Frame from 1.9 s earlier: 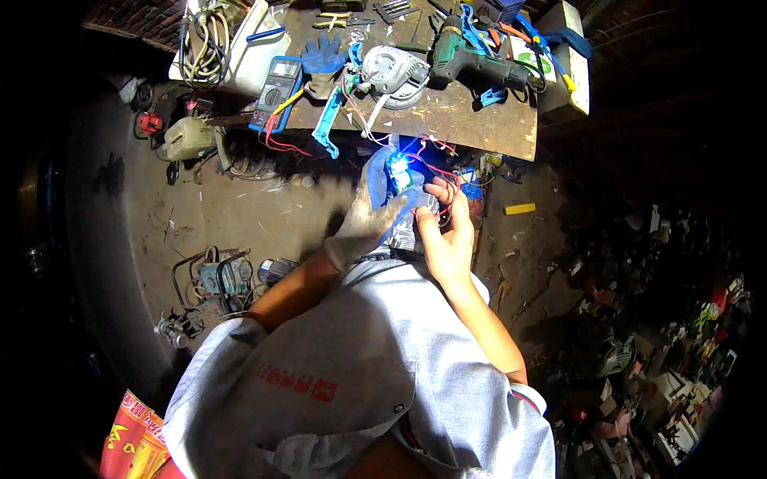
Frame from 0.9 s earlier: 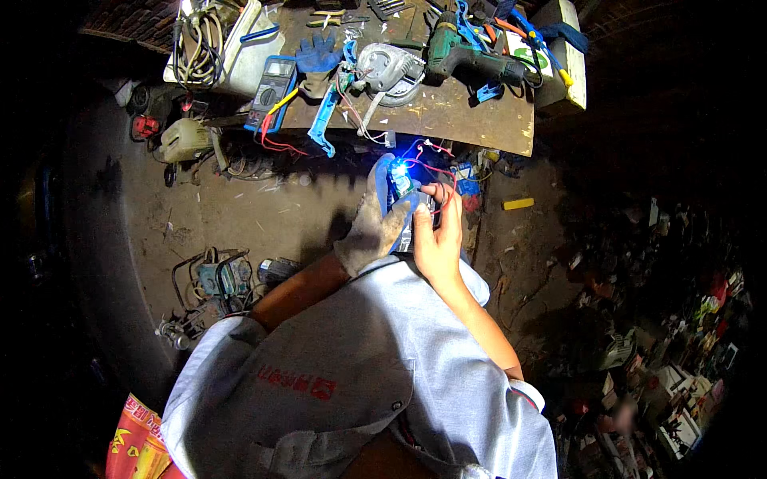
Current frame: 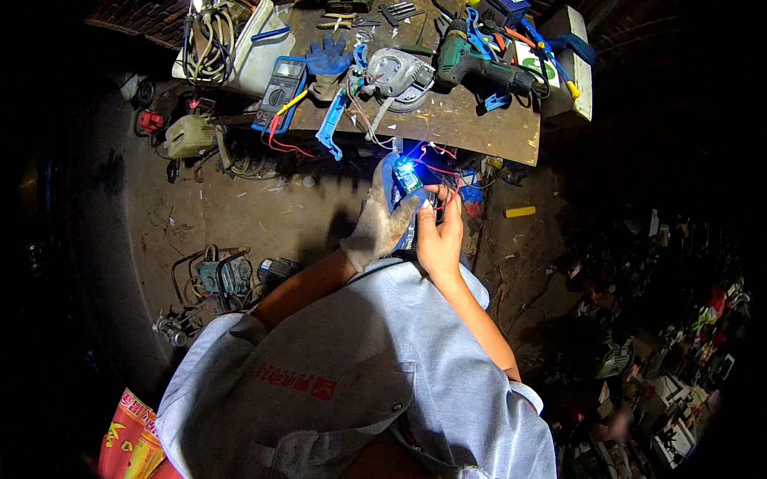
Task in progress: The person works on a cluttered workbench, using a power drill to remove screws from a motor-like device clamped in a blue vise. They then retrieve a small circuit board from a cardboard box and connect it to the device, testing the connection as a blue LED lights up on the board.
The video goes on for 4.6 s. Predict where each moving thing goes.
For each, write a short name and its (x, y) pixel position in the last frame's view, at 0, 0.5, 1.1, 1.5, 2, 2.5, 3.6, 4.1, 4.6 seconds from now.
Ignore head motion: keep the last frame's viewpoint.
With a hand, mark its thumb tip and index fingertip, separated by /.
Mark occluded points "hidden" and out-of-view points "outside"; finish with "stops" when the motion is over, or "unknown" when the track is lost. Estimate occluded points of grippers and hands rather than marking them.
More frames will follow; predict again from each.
small circuit board with blue LED and wires: (407, 176) (409, 168) (411, 160) (427, 154) (455, 135) (453, 120) (474, 126) stops
black power tool battery pack: (409, 234) (409, 226) (405, 218) (418, 212) (454, 187) (456, 170) (449, 177) (437, 137) (438, 128)
left hand: (419, 198)/(397, 154) (424, 187)/(396, 149) (423, 180)/(404, 140) (439, 176)/(417, 140) (464, 156)/(449, 127) (461, 140)/(443, 129) (441, 161)/(440, 150) (445, 119)/(424, 108) (428, 112)/(414, 101)
right hand: (426, 205)/(430, 189) (426, 196)/(431, 185) (425, 191)/(431, 181) (438, 187)/(444, 178) (468, 159)/(470, 151) (494, 137)/(496, 125) (507, 152)/(523, 127) (471, 186)/(469, 187) (458, 183)/(459, 184)

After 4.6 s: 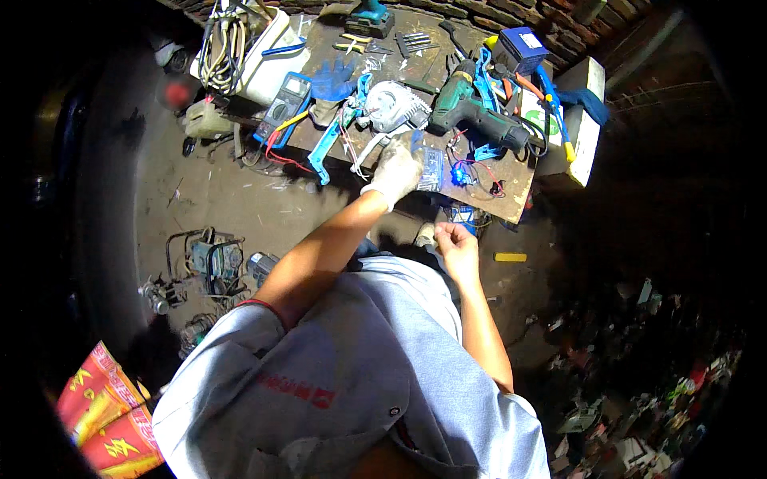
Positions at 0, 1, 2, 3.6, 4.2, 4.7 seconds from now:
black power tool battery pack: (428, 169) (444, 171) (592, 142) (327, 54) stops
blue and grey work glove: (331, 89) (331, 89) (331, 89) (254, 211) (309, 224) (354, 239)
left hand: (421, 151)/(410, 137) (293, 186)/(300, 177) (297, 106)/(289, 96) (244, 210)/(256, 208) (302, 236)/(293, 238) (344, 271)/(335, 265)
right hand: (437, 227)/(438, 227) (465, 192)/(461, 195) (586, 152)/(606, 160) (306, 111)/(315, 102) (314, 250)/(310, 241) (358, 248)/(355, 251)

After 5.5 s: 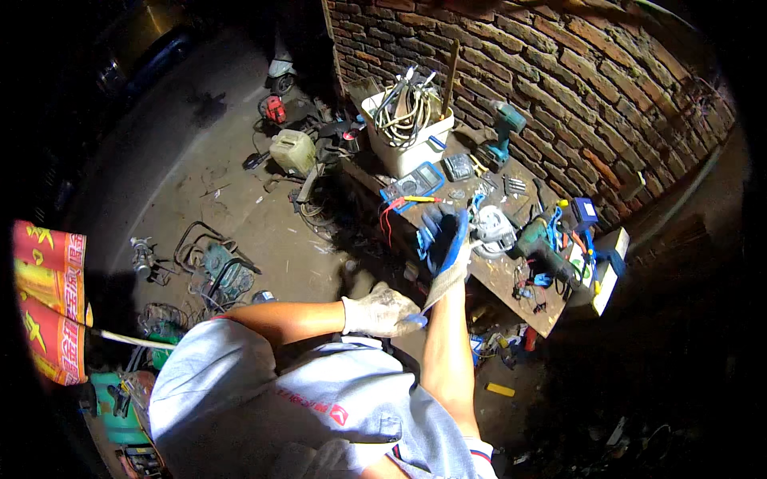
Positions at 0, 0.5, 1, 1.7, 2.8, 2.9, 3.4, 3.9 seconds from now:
soldering iron with wooden block and coiled cord: (405, 110) (406, 109) (407, 119) (388, 70) (655, 212) (667, 231) (695, 295) (674, 331)
left hand: (414, 330)/(411, 321) (405, 115)/(394, 105) (413, 108)/(406, 101) (378, 79)/(377, 68) (654, 195)/(648, 189) (662, 209)/(657, 210) (685, 269)/(688, 276) (667, 307)/(670, 319)
right hand: (462, 212)/(442, 203) (409, 119)/(431, 114) (424, 128)/(432, 129) (385, 84)/(395, 82) (675, 262)/(671, 252) (691, 297)/(689, 284) (686, 385)/(682, 369) (688, 347)/(690, 341)

